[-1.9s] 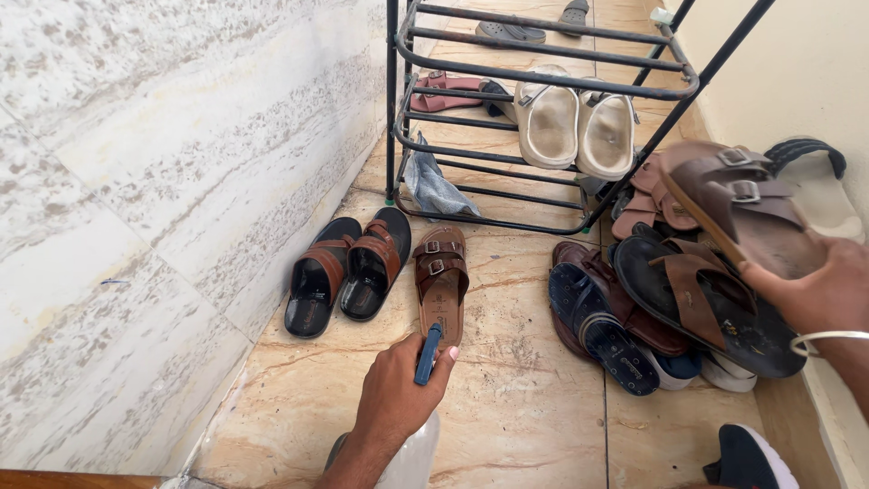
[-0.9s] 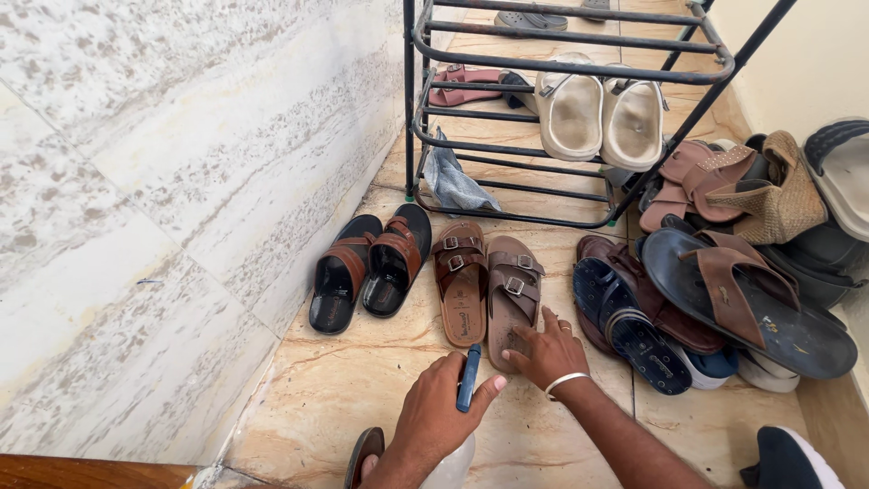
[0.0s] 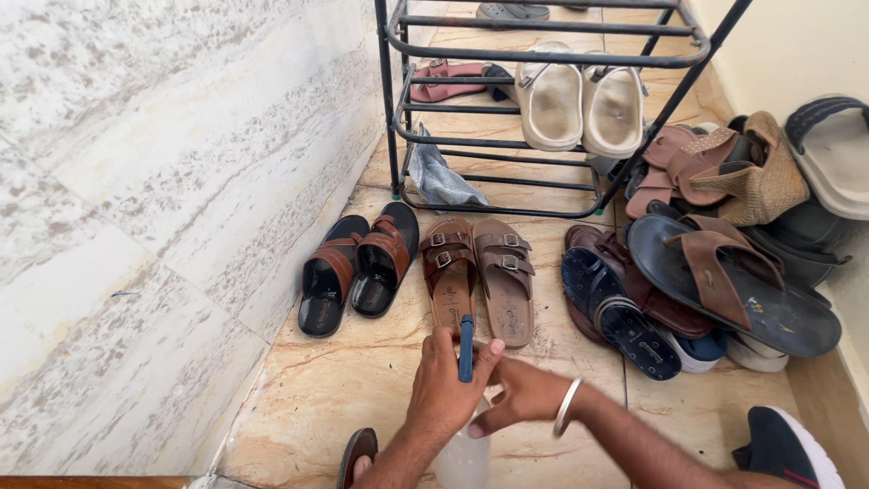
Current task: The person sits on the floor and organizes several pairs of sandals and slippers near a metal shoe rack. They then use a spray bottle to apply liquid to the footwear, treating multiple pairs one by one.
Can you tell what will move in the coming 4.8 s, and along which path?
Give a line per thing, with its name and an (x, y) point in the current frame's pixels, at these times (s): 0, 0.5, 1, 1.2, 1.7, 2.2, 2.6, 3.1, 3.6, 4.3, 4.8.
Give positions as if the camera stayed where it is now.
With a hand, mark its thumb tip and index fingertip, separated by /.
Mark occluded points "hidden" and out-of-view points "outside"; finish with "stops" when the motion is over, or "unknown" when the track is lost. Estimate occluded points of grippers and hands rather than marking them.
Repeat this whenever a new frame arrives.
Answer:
spray bottle with blue trigger: (464, 428) (603, 380) (607, 403) (608, 408) (595, 386) (596, 357) (603, 315) (601, 307) (601, 316) (608, 349) (569, 379)
left hand: (500, 345)/(458, 335) (488, 374)/(450, 327) (424, 363)/(397, 338) (427, 363)/(399, 339) (428, 363)/(403, 341) (430, 362)/(409, 342) (432, 360)/(412, 341) (434, 359)/(413, 341) (434, 358)/(413, 341) (435, 357)/(415, 339) (432, 354)/(420, 330)
right hand: (480, 420)/(465, 348) (569, 336)/(565, 334) (569, 361)/(565, 354) (570, 368)/(575, 367) (569, 349)/(565, 344) (570, 321)/(568, 314) (569, 283)/(575, 273) (567, 277)/(568, 269) (558, 289)/(562, 287) (566, 313)/(564, 308) (553, 341)/(548, 324)

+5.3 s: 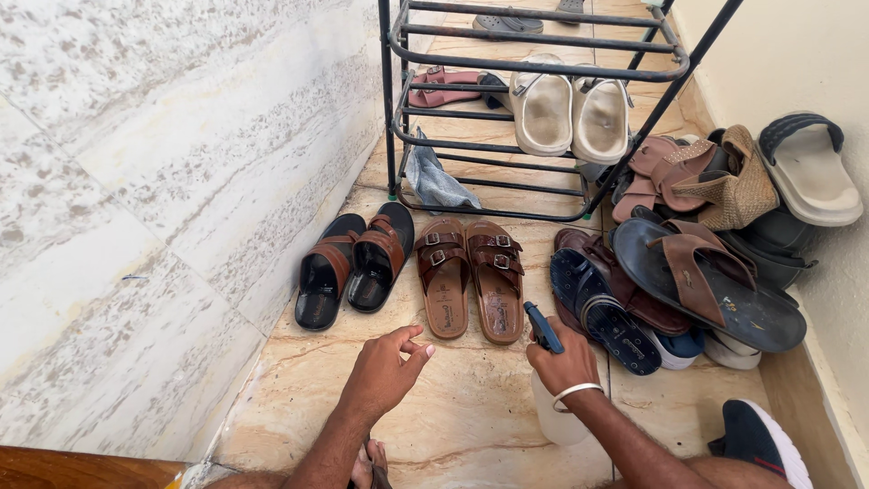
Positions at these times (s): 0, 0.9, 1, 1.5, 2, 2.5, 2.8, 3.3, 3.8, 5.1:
spray bottle with blue trigger: (554, 391) (585, 303) (589, 299) (620, 252) (556, 284) (521, 289) (491, 308) (461, 299) (356, 95) (634, 132)
left hand: (430, 351)/(418, 328) (429, 351)/(415, 329) (429, 352)/(414, 331) (431, 360)/(414, 343) (431, 358)/(415, 337) (442, 342)/(417, 309) (521, 336)/(473, 238) (466, 234)/(446, 190) outside outside/(693, 28)
right hand: (538, 352)/(535, 343) (593, 254)/(602, 237) (598, 239)/(604, 237) (618, 180)/(631, 175) (526, 204)/(542, 198) (495, 205)/(512, 209) (469, 230)/(489, 231) (453, 296)/(475, 213) (580, 270)/(579, 264) (667, 253)/(653, 257)

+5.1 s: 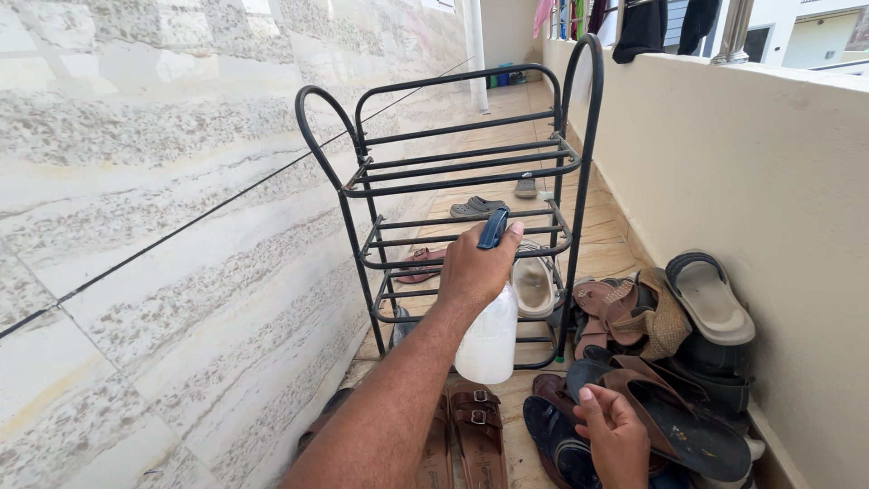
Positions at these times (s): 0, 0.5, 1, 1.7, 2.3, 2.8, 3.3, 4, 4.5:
spray bottle with blue trigger: (489, 318) (523, 322) (507, 354) (486, 409) (411, 433) (361, 439) (356, 397) (451, 371) (485, 429)
left hand: (515, 224)/(506, 253) (559, 232)/(548, 261) (560, 289)/(527, 289) (518, 336)/(501, 350) (429, 352)/(423, 372) (368, 363)/(363, 379) (360, 331)/(358, 347) (477, 293)/(469, 312) (524, 355)/(507, 371)

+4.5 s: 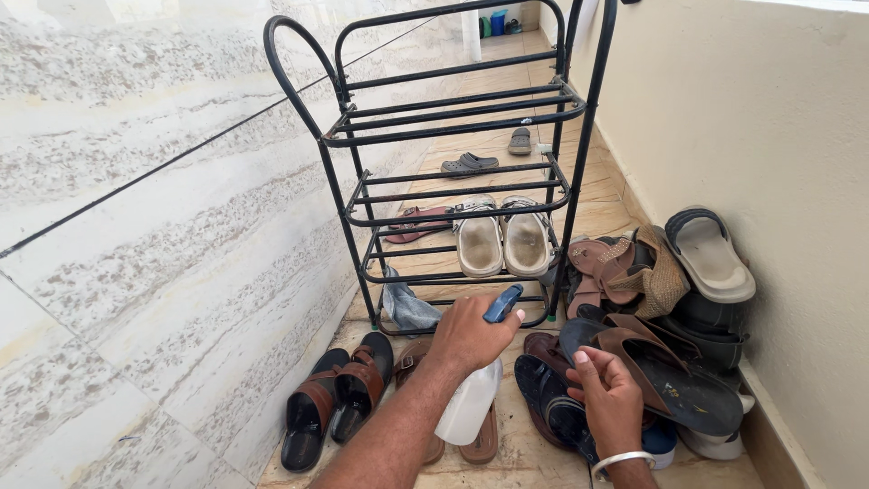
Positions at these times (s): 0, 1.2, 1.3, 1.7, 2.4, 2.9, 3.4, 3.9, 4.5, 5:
spray bottle with blue trigger: (474, 387) outside outside outside outside outside outside outside outside (326, 471)
brown double-buckle sandal (right foot): (482, 424) (482, 424) (482, 424) (482, 424) (482, 424) (482, 424) (482, 424) (482, 424) (463, 380) (474, 374)
brown double-buckle sandal (left foot): (414, 374) (414, 374) (414, 374) (414, 374) (414, 374) (414, 374) (414, 374) (414, 374) (414, 374) (423, 394)
left hand: (516, 313)/(498, 330) (439, 433)/(433, 446) (437, 430)/(428, 446) (410, 425)/(400, 440) (398, 431)/(391, 454) (418, 449)/(406, 468) (412, 451)/(403, 471) (382, 446)/(376, 466) (369, 418)/(365, 434) (330, 396)/(327, 417)
right hand: (581, 355)/(579, 353) (564, 368)/(565, 365) (563, 369)/(565, 366) (560, 370)/(562, 367) (554, 377)/(559, 374) (552, 380)/(558, 376) (548, 385)/(554, 382) (503, 420)/(516, 414) (450, 408)/(474, 389) (458, 391)/(474, 390)

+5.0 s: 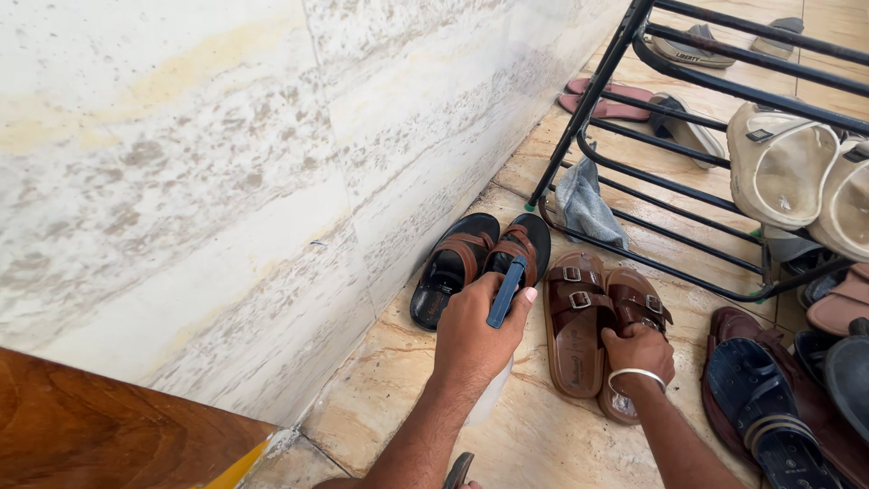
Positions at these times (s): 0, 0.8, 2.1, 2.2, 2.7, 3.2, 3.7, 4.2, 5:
spray bottle with blue trigger: (494, 374) (412, 314) (407, 349) (411, 349) (410, 350) (412, 342) (417, 346) (435, 355) (509, 402)
brown double-buckle sandal (right foot): (635, 326) (533, 307) (488, 328) (488, 328) (487, 326) (480, 331) (491, 305) (494, 309) (492, 301)
brown double-buckle sandal (left foot): (577, 321) (474, 290) (454, 263) (457, 264) (449, 267) (439, 289) stops
left hand: (533, 290)/(509, 309) (435, 238)/(421, 248) (427, 256)/(419, 270) (430, 256)/(421, 270) (429, 258)/(421, 272) (435, 259)/(427, 271) (442, 266)/(432, 282) (468, 281)/(451, 288) (551, 360)/(536, 334)
right hand: (603, 332)/(618, 339) (507, 310)/(512, 326) (475, 327)/(445, 332) (477, 327)/(455, 333) (472, 319)/(468, 319) (477, 339)/(509, 285) (493, 313)/(520, 255) (499, 334)/(527, 273) outside

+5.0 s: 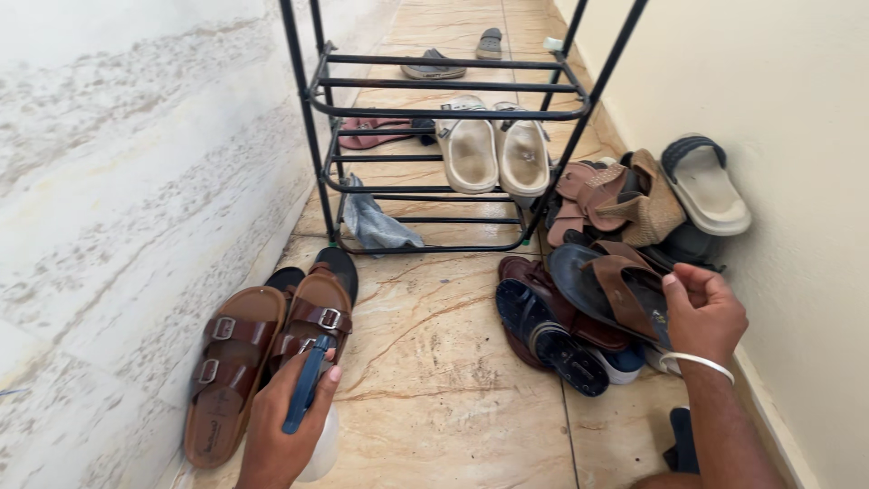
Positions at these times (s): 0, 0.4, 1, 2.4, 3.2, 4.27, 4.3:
spray bottle with blue trigger: (315, 424) (326, 430) (329, 435) (354, 436) (326, 431) (321, 439) (320, 439)
black flip-flop with brown strap (left foot): (621, 295) (621, 295) (623, 295) (403, 364) stops
black flip-flop with brown strap (right foot): (644, 268) (644, 268) (644, 268) (647, 272) (589, 286) (468, 347) (468, 347)
left hand: (335, 370)/(325, 354) (341, 381)/(332, 366) (354, 381)/(345, 363) (375, 379)/(368, 364) (346, 371)/(339, 359) stops
right hand: (658, 279)/(667, 270) (636, 307)/(653, 294) (608, 318)/(627, 308) (698, 317)/(709, 292) (613, 329)/(627, 305) (477, 426)/(495, 377) (475, 427)/(493, 378)

